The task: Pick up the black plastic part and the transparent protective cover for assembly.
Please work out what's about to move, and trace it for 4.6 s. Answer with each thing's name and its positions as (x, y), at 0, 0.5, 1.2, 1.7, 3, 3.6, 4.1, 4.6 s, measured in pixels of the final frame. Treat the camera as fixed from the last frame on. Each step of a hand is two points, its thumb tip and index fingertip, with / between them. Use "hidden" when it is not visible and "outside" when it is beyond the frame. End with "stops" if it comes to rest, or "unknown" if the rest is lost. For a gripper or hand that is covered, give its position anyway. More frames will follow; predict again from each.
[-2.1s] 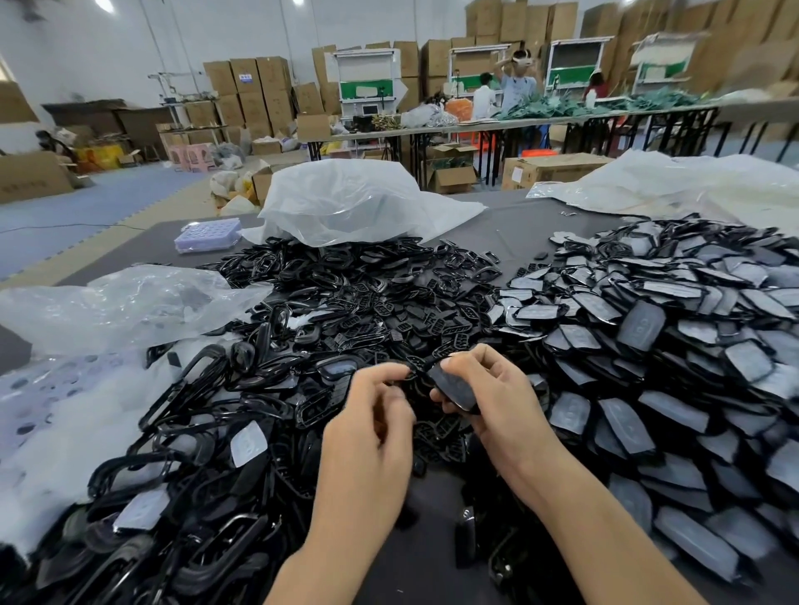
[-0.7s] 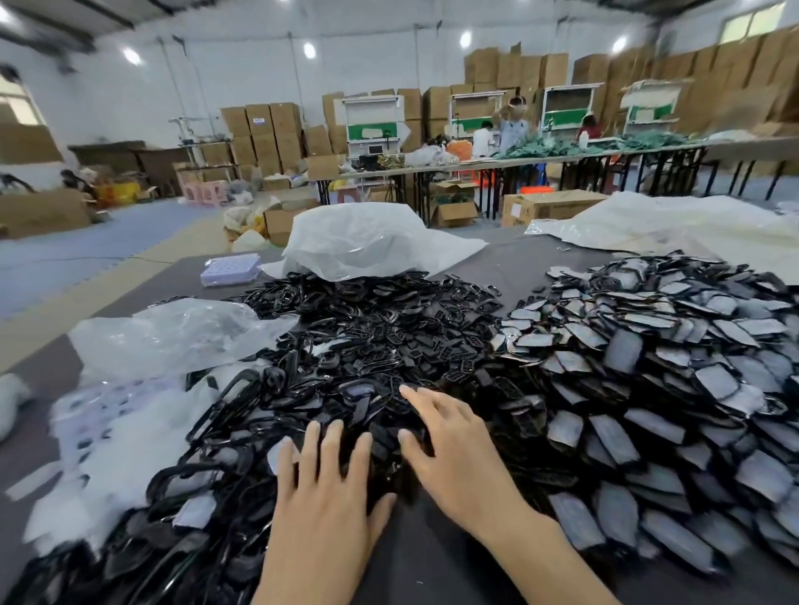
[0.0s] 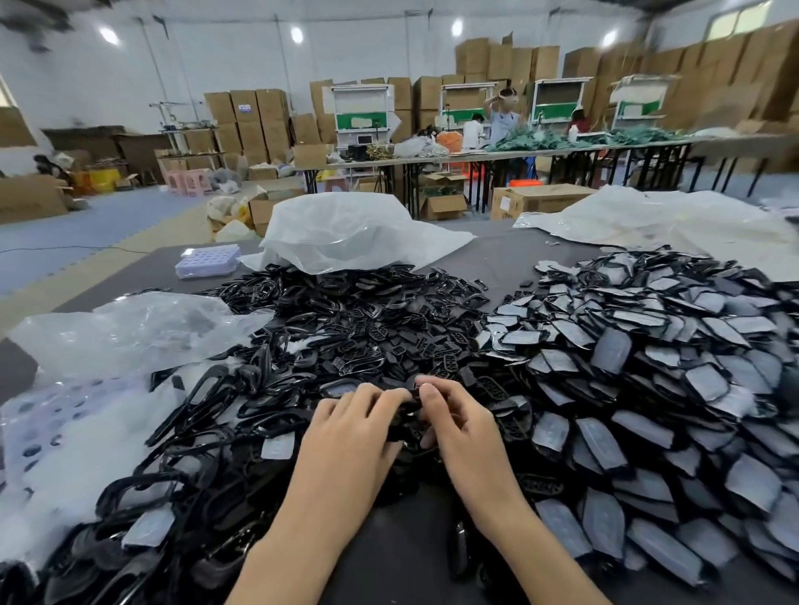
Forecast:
black plastic key shell: (416, 397) (444, 384) (421, 389) (410, 395) (389, 412) (389, 414) (417, 407) (441, 393)
transparent protective cover: (277, 447) (277, 447) (277, 447) (277, 447) (277, 447) (277, 447) (279, 445) (411, 405)
left hand: (397, 457)/(406, 405) (395, 430)/(391, 401) (377, 399)/(389, 393) (377, 406)/(390, 387) (382, 409)/(387, 395) (380, 410)/(382, 394) (286, 457)/(278, 443) (399, 410)/(399, 405)
right hand: (424, 387)/(412, 378) (453, 385)/(453, 366) (443, 387)/(432, 371) (435, 392)/(422, 377) (414, 402)/(392, 393) (410, 405)/(392, 396) (413, 403)/(410, 392) (429, 389)/(427, 381)

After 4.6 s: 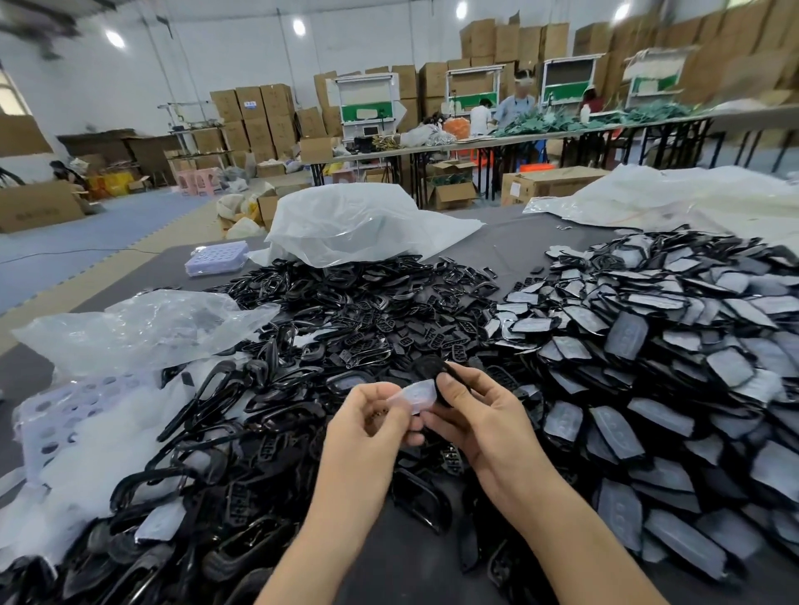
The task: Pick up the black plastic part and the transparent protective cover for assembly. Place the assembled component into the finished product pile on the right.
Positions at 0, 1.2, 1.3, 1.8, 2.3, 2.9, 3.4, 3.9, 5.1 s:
black plastic key shell: (447, 384) (399, 393) (399, 395) (413, 400) (421, 407) (448, 408) (432, 405) (481, 327) hidden
transparent protective cover: (413, 397) (399, 405) (398, 406) (407, 401) (416, 408) (446, 409) (429, 406) (482, 326) hidden
transparent protective cover: (353, 383) (353, 383) (353, 383) (353, 383) (353, 383) (353, 383) (353, 383) (353, 383) (407, 389)
left hand: (405, 402)/(405, 397) (386, 395)/(378, 383) (388, 394)/(385, 381) (397, 404)/(403, 396) (405, 407)/(413, 401) (434, 435)/(454, 414) (405, 402)/(415, 397) (393, 402)/(388, 387) (406, 397)/(411, 393)
right hand: (435, 381)/(433, 372) (415, 393)/(408, 385) (418, 390)/(404, 385) (419, 391)/(411, 384) (412, 396)/(406, 391) (435, 390)/(458, 400) (423, 386)/(431, 398) (488, 339)/(470, 330) (419, 395)/(411, 365)

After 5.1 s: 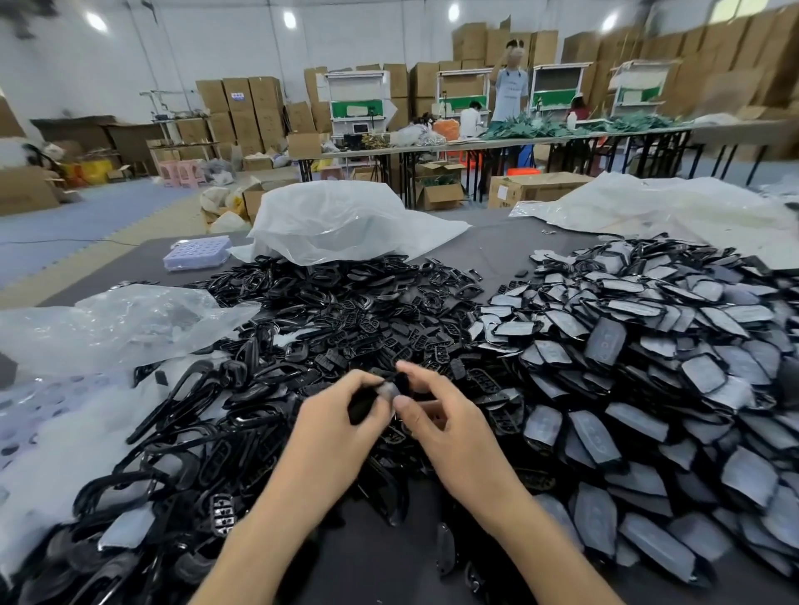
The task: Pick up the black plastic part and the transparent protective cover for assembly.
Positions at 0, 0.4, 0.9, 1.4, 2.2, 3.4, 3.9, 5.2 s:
black plastic key shell: (402, 383) (411, 387) (410, 400) (405, 406) (438, 376) (441, 378) (421, 386) (400, 405)
transparent protective cover: (387, 392) (392, 413) (398, 401) (388, 411) (354, 414) (339, 415) hidden hidden
left hand: (387, 400)/(391, 396) (374, 407)/(378, 394) (387, 408)/(388, 387) (384, 411)/(390, 400) (356, 415)/(358, 383) (396, 416)/(406, 380) (383, 397)/(399, 393) (383, 410)/(393, 401)
right hand: (399, 398)/(392, 367) (400, 403)/(397, 409) (416, 394)/(407, 401) (405, 392)/(386, 413) (449, 377)/(439, 358) (457, 376)/(448, 360) (438, 385)/(426, 372) (399, 410)/(393, 396)

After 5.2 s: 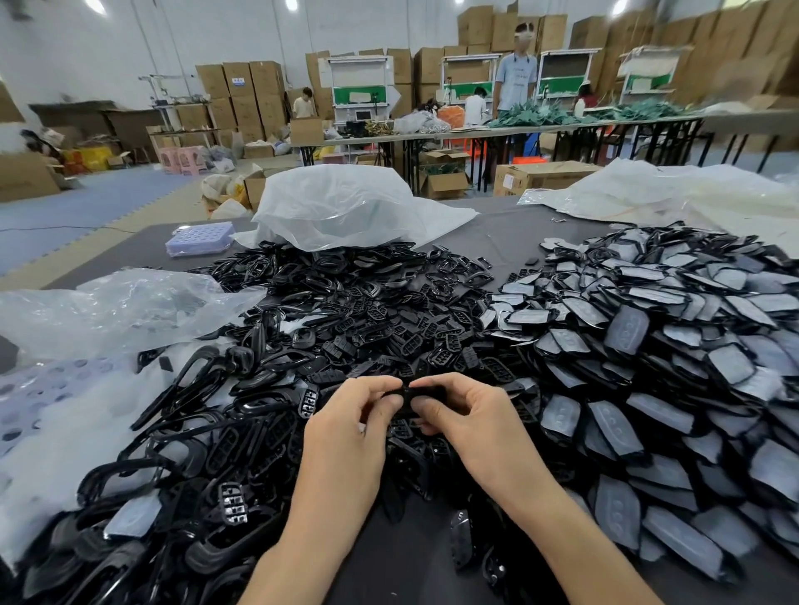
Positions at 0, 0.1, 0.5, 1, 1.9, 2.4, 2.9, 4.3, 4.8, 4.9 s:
black plastic key shell: (415, 394) (415, 394) (437, 381) (419, 391) (438, 370) (444, 370) (421, 391) (431, 396) (426, 396) (423, 394)
transparent protective cover: hidden hidden hidden hidden (390, 398) (429, 403) (407, 403) (426, 396) (420, 397) (417, 395)
left hand: (396, 399)/(407, 390) (389, 394)/(402, 380) (369, 394)/(373, 373) (391, 390)/(400, 384) (373, 385)/(387, 368) (408, 401)/(428, 386) (400, 396)/(400, 401) (394, 394)/(417, 381) (400, 398)/(402, 396) (396, 396)/(399, 394)
right hand: (413, 400)/(407, 385) (414, 399)/(410, 385) (438, 382)/(438, 374) (421, 394)/(420, 383) (443, 372)/(447, 366) (443, 373)/(446, 359) (413, 388)/(407, 379) (412, 393)/(409, 383) (422, 391)/(413, 376) (427, 385)/(415, 376)

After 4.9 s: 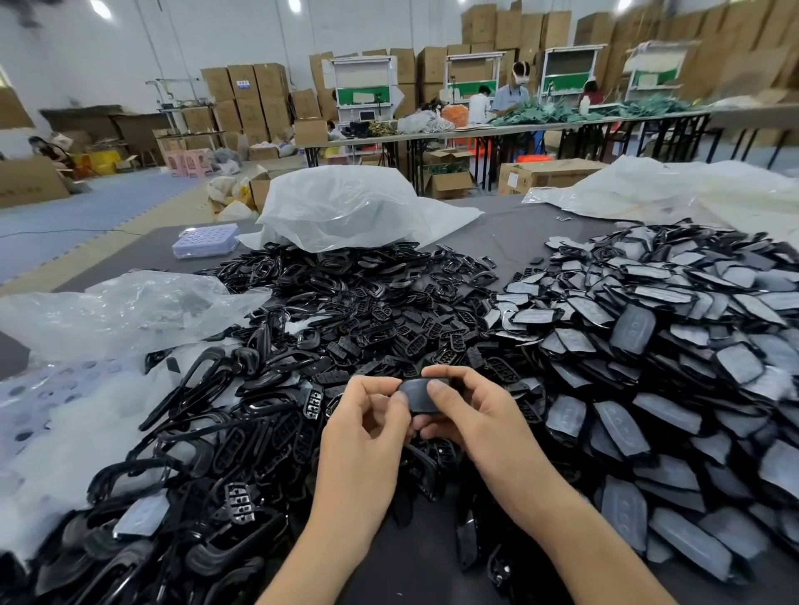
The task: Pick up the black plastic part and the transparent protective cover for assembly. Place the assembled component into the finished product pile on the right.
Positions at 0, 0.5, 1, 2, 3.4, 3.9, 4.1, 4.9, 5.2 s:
black plastic key shell: (427, 394) (443, 407) (468, 391) hidden hidden hidden hidden hidden hidden
transparent protective cover: (421, 395) (440, 410) (468, 391) hidden hidden hidden hidden hidden hidden
black plastic key shell: hidden hidden hidden hidden (446, 378) (416, 397) (411, 398) (382, 407) (412, 409)
black plastic button insert: hidden hidden hidden hidden (358, 361) (388, 402) (380, 395) (378, 406) (409, 409)
left hand: (400, 396)/(402, 394) (420, 401)/(431, 387) (465, 456)/(500, 416) (289, 510)/(274, 479) (340, 367)/(359, 359) (402, 419)/(412, 397) (383, 395)/(385, 386) (387, 406)/(388, 373) (323, 382)/(335, 362)
right hand: (431, 385)/(419, 377) (425, 393)/(429, 392) (455, 373)/(482, 390) (563, 301)/(621, 276) (426, 384)/(426, 375) (434, 377)/(415, 363) (432, 380)/(414, 361) (393, 408)/(382, 388) (409, 406)/(399, 392)

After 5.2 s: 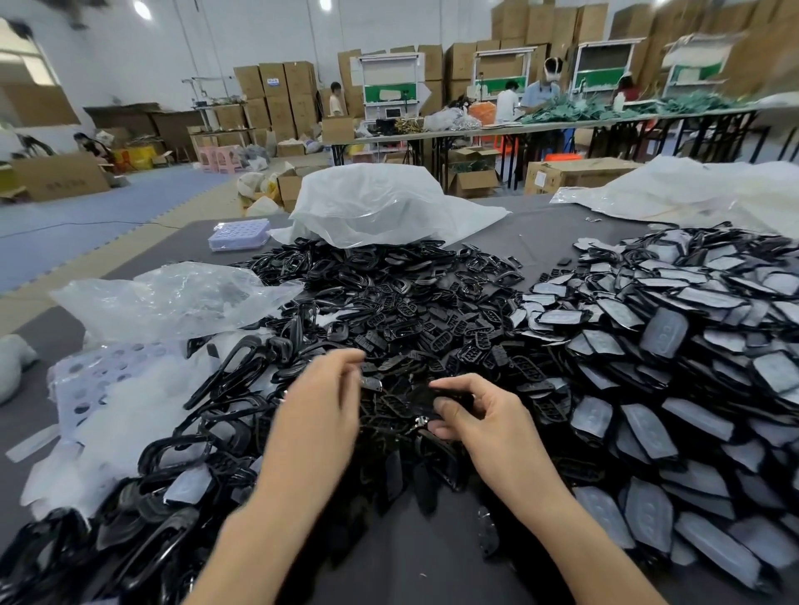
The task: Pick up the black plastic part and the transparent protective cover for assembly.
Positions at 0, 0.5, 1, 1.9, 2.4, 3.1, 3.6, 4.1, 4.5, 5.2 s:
black plastic key shell: (439, 402) (460, 382) (462, 373) (458, 370) (443, 384) (439, 385) (440, 384) (440, 384) (444, 397) (455, 411)
black plastic button insert: (437, 402) (455, 382) (458, 373) (454, 369) (440, 383) hidden hidden hidden hidden hidden
transparent protective cover: (332, 318) (341, 310) (357, 304) (380, 378) (431, 395) (430, 387) (433, 386) (433, 386) (440, 397) (455, 411)
bunch of transparent covers: hidden hidden (350, 316) (418, 413) (427, 456) stops
left hand: (355, 372)/(366, 353) (327, 312)/(330, 312) (347, 294)/(346, 302) (358, 361)/(361, 364) (415, 388)/(420, 382) (413, 389)/(417, 381) (422, 392)/(418, 392) (412, 388)/(417, 390) (425, 398)/(436, 397) (432, 403)/(451, 385)
right hand: (436, 399)/(427, 385) (455, 381)/(450, 370) (460, 374)/(457, 359) (455, 369)/(453, 353) (428, 387)/(435, 374) (436, 386)/(435, 368) (446, 378)/(431, 364) (448, 377)/(429, 368) (433, 385)/(434, 381) (437, 394)/(437, 394)

